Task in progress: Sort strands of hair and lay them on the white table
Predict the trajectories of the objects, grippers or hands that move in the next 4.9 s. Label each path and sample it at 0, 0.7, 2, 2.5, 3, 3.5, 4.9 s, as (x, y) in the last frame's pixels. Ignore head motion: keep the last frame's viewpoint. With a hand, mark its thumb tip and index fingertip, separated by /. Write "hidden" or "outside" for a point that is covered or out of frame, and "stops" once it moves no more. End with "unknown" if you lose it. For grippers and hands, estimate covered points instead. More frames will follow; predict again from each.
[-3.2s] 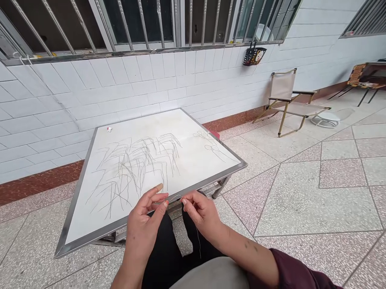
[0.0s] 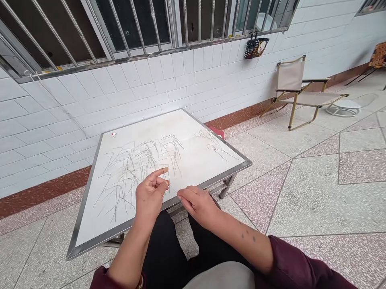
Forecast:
thin hair strand: (174, 192) (197, 172) (183, 147) (182, 146) (182, 146) hidden hidden
thin hair strand: (215, 149) (215, 149) (215, 149) (220, 149) (216, 150) (180, 181) (202, 217)
left hand: (170, 180)/(168, 170) (155, 190)/(155, 186) unknown
right hand: (181, 197)/(176, 199) (193, 162)/(192, 165) (184, 140)/(184, 140) (211, 148)/(209, 147) (205, 153)/(204, 155) (182, 182)/(181, 186) (184, 199)/(184, 201)

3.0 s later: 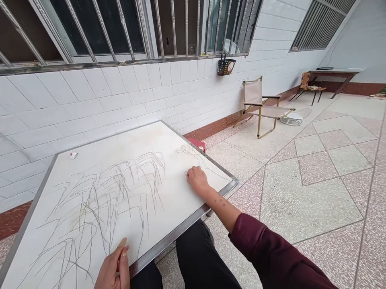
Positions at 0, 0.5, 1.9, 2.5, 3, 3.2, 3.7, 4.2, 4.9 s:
thin hair strand: (201, 170) (161, 231) outside outside (201, 287) outside outside outside outside
left hand: (126, 256)/(125, 245) (153, 235)/(148, 223) outside/(159, 257) outside/(179, 269) outside/(173, 262) outside/(173, 263) outside/(181, 273) outside/(173, 276) outside/(169, 259)
right hand: (190, 174)/(189, 177) (164, 233)/(162, 239) (167, 273)/(168, 274) (185, 273)/(180, 278) (186, 263)/(182, 266) (183, 277)/(178, 277) outside (184, 287)/outside (189, 273)/(185, 274)

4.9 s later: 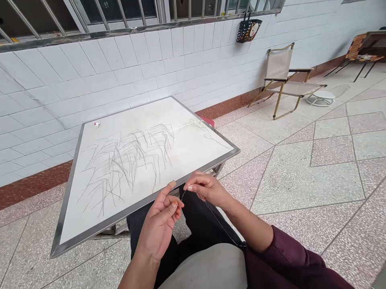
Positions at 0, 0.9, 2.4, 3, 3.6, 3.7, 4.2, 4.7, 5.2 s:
thin hair strand: (202, 201) (200, 205) (196, 212) (192, 211) (187, 210) (186, 210) (184, 211) (180, 210) (178, 209)
left hand: (176, 199)/(174, 183) (178, 211)/(174, 186) (169, 205)/(168, 186) (173, 198)/(170, 181) (171, 193)/(165, 178) (169, 192)/(163, 178) (167, 191)/(160, 179) (164, 190)/(157, 178) (162, 192)/(154, 180)
right hand: (187, 187)/(185, 190) (185, 192)/(184, 196) (180, 198)/(182, 196) (179, 196)/(178, 197) (173, 198)/(172, 196) (172, 199)/(171, 198) (171, 200)/(171, 198) (170, 203)/(166, 200) (172, 204)/(167, 204)

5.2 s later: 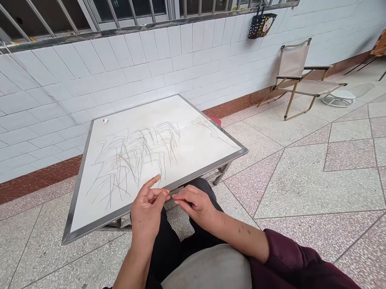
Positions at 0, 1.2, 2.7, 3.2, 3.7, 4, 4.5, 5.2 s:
thin hair strand: (183, 206) (171, 193) (174, 200) (172, 201) stops
left hand: (168, 189)/(160, 176) (153, 192)/(148, 181) (169, 191)/(161, 180) (168, 192)/(161, 183) (163, 192)/(155, 181) (169, 195)/(162, 182) stops

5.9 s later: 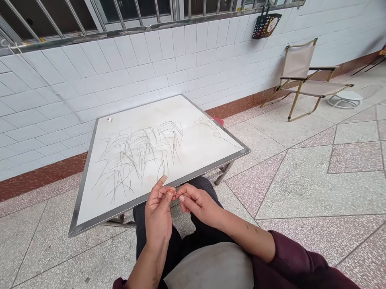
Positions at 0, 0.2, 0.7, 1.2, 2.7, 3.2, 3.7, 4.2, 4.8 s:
thin hair strand: (176, 193) (175, 195) (172, 197) (171, 197) (170, 197) (165, 203) (164, 196) (172, 197) (167, 200)
left hand: (172, 190)/(164, 177) (172, 191)/(165, 177) (169, 191)/(165, 180) (168, 192)/(166, 183) (165, 192)/(164, 185) (147, 190)/(145, 187) (156, 188)/(155, 185) (167, 190)/(166, 185) (159, 188)/(159, 185)
right hand: (179, 198)/(177, 201) (180, 197)/(177, 204) (177, 202)/(175, 206) (176, 200)/(174, 207) (175, 203)/(173, 207) (178, 211)/(177, 218) (172, 199)/(170, 197) (171, 198)/(174, 202) (173, 203)/(175, 209)

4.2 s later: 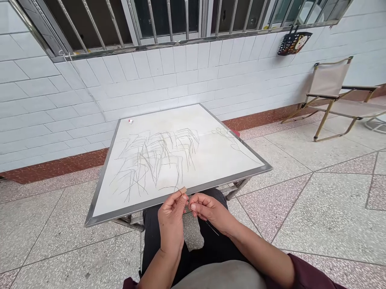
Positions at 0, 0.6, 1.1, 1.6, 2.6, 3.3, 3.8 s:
thin hair strand: (189, 202) (185, 205) (192, 191) (187, 195) (187, 199) stops
left hand: (186, 195)/(184, 190) (178, 191)/(177, 188) (188, 198)/(188, 192) (166, 188)/(176, 188) (175, 198)/(178, 194) (183, 203)/(182, 192) (185, 196)/(186, 190)
right hand: (190, 204)/(191, 209) (190, 209)/(191, 216) (195, 196)/(193, 196) (200, 203)/(192, 200) (200, 206)/(191, 201) (194, 206)/(188, 200) (193, 204)/(185, 204)

